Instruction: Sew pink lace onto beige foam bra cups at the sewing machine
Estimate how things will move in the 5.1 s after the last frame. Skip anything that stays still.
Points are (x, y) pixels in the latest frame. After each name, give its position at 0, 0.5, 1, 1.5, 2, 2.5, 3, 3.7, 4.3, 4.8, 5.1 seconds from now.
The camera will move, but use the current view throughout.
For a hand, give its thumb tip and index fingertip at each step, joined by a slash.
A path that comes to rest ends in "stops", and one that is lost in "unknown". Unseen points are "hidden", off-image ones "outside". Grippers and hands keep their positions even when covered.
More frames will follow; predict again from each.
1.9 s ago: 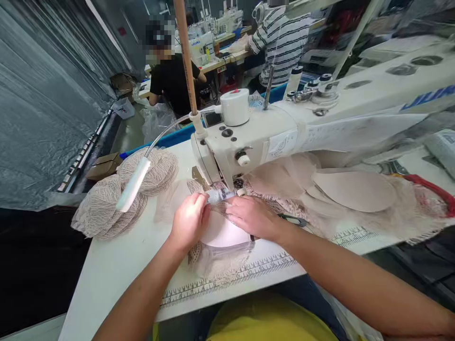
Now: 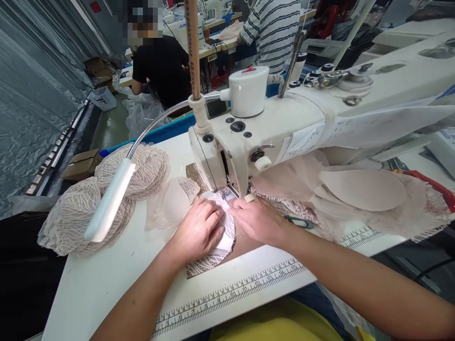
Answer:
beige foam bra cup with pink lace: (215, 237) (214, 234) (213, 233) (212, 231) (213, 225) (207, 210) (205, 207) (204, 207) (201, 204) stops
left hand: (222, 227)/(226, 215) (216, 219)/(226, 212) (216, 220)/(228, 209) (217, 217)/(229, 207) (221, 214)/(227, 204) (215, 219)/(220, 201) (210, 210)/(204, 222) (212, 218)/(217, 216) (222, 224)/(229, 210) (220, 223)/(227, 209) (218, 230)/(227, 218)
right hand: (238, 214)/(238, 220) (239, 213)/(231, 214) (239, 211)/(232, 213) (238, 209)/(229, 209) (238, 212)/(230, 211) (239, 209)/(227, 206) (241, 213)/(230, 215) (241, 213)/(229, 213) (244, 212)/(234, 214) (244, 213)/(228, 210) (243, 221)/(228, 224)

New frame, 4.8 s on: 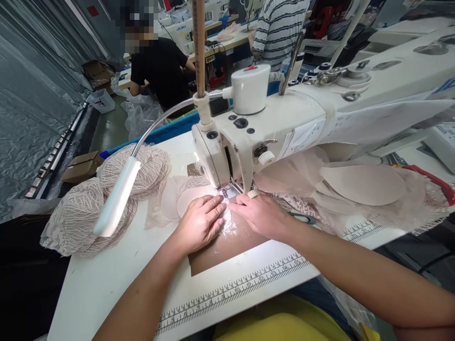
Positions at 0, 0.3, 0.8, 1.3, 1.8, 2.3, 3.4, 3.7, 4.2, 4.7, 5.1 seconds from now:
beige foam bra cup with pink lace: (203, 202) (202, 201) (202, 203) (202, 201) (201, 199) (199, 194) (212, 213) (205, 212) (201, 208) (197, 206) (192, 205)
left hand: (223, 221)/(229, 206) (221, 228)/(230, 216) (223, 231)/(233, 222) (223, 231)/(232, 223) (224, 216)/(228, 205) (221, 213)/(227, 203) (220, 222)/(221, 219) (227, 223)/(231, 208) (225, 219)/(228, 205) (222, 215)/(228, 203) (218, 214)/(227, 204)
right hand: (246, 210)/(231, 208) (245, 219)/(231, 222) (243, 225)/(236, 228) (241, 224)/(237, 226) (242, 224)/(241, 226) (245, 210)/(235, 212) (241, 207)/(236, 209) (241, 209)/(235, 210) (243, 214)/(237, 217) (243, 214)/(233, 212) (245, 218)/(238, 219)

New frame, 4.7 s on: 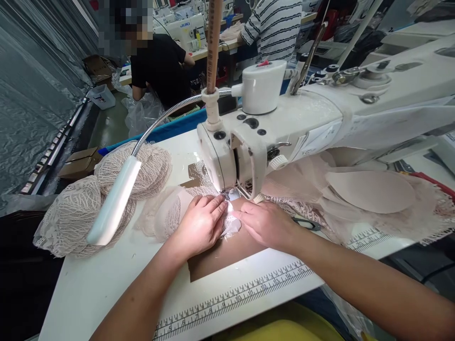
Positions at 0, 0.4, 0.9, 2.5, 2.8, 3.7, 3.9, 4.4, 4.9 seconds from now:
beige foam bra cup with pink lace: (198, 208) (193, 207) (189, 206) (173, 208) (209, 244) (210, 260) (212, 275) (217, 291) (227, 264)
small black thread snips: (306, 224) (306, 224) (306, 224) hidden (287, 226) (271, 249) (234, 243) (226, 249) (243, 227)
left hand: (224, 219)/(230, 206) (220, 217)/(229, 207) (219, 218)/(230, 208) (202, 215)/(209, 214) (220, 295)/(237, 283) (207, 230)/(208, 227) (211, 246)/(218, 236) (217, 254)/(221, 250) (204, 232)/(197, 236)
right hand: (245, 218)/(235, 216) (247, 222)/(240, 223) (246, 221)/(240, 223) (283, 228)/(275, 229) (309, 232)/(280, 219) (273, 247)/(252, 228) (240, 242)/(224, 227) (226, 245)/(217, 241) (237, 228)/(237, 225)

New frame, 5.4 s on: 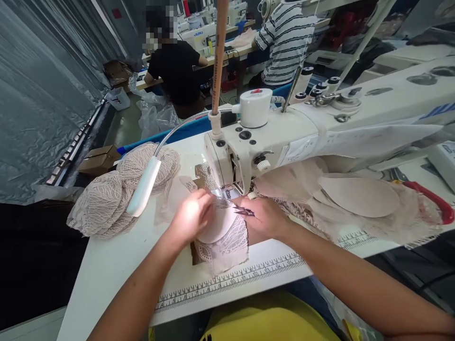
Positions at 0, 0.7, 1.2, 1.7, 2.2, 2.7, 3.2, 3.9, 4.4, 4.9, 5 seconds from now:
beige foam bra cup with pink lace: (222, 235) (218, 230) (217, 227) (215, 222) (212, 220) (224, 266) (229, 270) (231, 271) (231, 272) (229, 273) (239, 270)
beige foam bra cup with pink lace: (173, 199) (173, 199) (173, 199) (173, 199) (173, 199) (173, 199) (173, 199) (173, 199) (173, 199) (188, 207) (190, 214)
small black thread snips: (243, 210) (236, 214) (236, 216) (236, 216) (236, 214) (229, 229) (228, 221) (227, 227) (226, 228) (228, 258) (236, 254)
left hand: (215, 205)/(220, 201) (221, 215)/(228, 199) (217, 213)/(227, 197) (214, 209)/(226, 200) (220, 210)/(223, 195) (211, 246)/(207, 222) (223, 229)/(227, 231) (225, 234)/(231, 235) (224, 233)/(230, 234) (190, 205)/(189, 191) (191, 206)/(190, 194)
right hand: (241, 213)/(245, 217) (243, 212)/(236, 208) (243, 214)/(232, 206) (242, 215)/(232, 208) (242, 214)/(231, 209) (234, 230)/(216, 215) (231, 228)/(219, 217) (228, 229)/(220, 230) (228, 231)/(221, 231) (238, 249)/(224, 250) (248, 245)/(241, 251)

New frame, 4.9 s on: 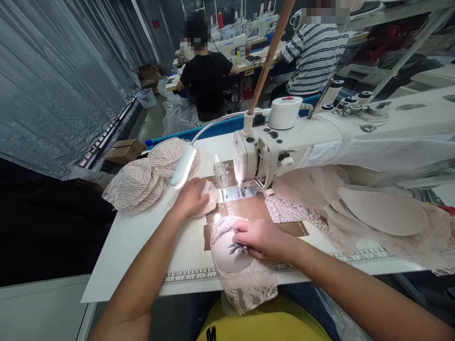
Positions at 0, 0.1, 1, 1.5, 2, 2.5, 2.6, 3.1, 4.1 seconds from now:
beige foam bra cup with pink lace: (238, 260) (248, 261) (263, 259) (265, 254) (265, 254) (266, 261) stops
beige foam bra cup with pink lace: (202, 200) (203, 207) (211, 245) (213, 249) (215, 250) (203, 243) (206, 245) (213, 246) (215, 247)
small black thread snips: (239, 248) (246, 246) (235, 212) stops
left hand: (208, 195)/(208, 183) (207, 197)/(207, 187) (226, 219)/(225, 213) (228, 217)/(229, 220) (231, 219)/(230, 225) (209, 218)/(206, 220) (214, 218)/(212, 220) (226, 219)/(225, 218) (229, 218)/(227, 221)
right hand: (249, 241)/(236, 240) (259, 240)/(251, 244) (226, 215)/(232, 224) (235, 213)/(227, 212) (230, 214)/(228, 211) (228, 217)/(233, 225) (226, 216)/(227, 220) (230, 213)/(226, 215) (231, 215)/(229, 216)

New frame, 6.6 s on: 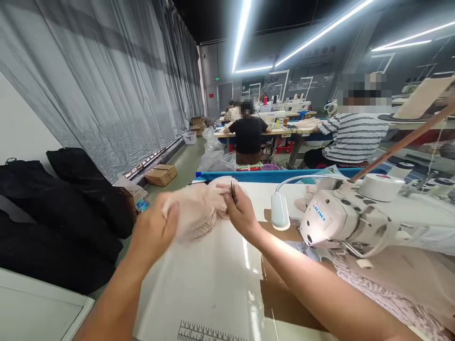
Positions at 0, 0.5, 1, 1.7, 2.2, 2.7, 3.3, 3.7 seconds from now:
beige foam bra cup with pink lace: (217, 197) (227, 194) (223, 192) stops
small black thread snips: (233, 193) (251, 225) outside outside outside (360, 334) (377, 328) outside
beige bra cup piece with lace and mesh: hidden hidden (408, 271) (416, 313) outside outside (258, 309) (267, 298)
left hand: (176, 205)/(177, 204) (210, 219)/(208, 198) (230, 259)/(227, 239) outside outside outside/(308, 324) (244, 275)/(239, 252) (267, 288)/(263, 265)
right hand: (226, 193)/(220, 189) (255, 228)/(239, 217) outside/(444, 299) outside (451, 317)/(420, 295) (361, 340)/(324, 321) (364, 325)/(339, 302) outside/(361, 325)

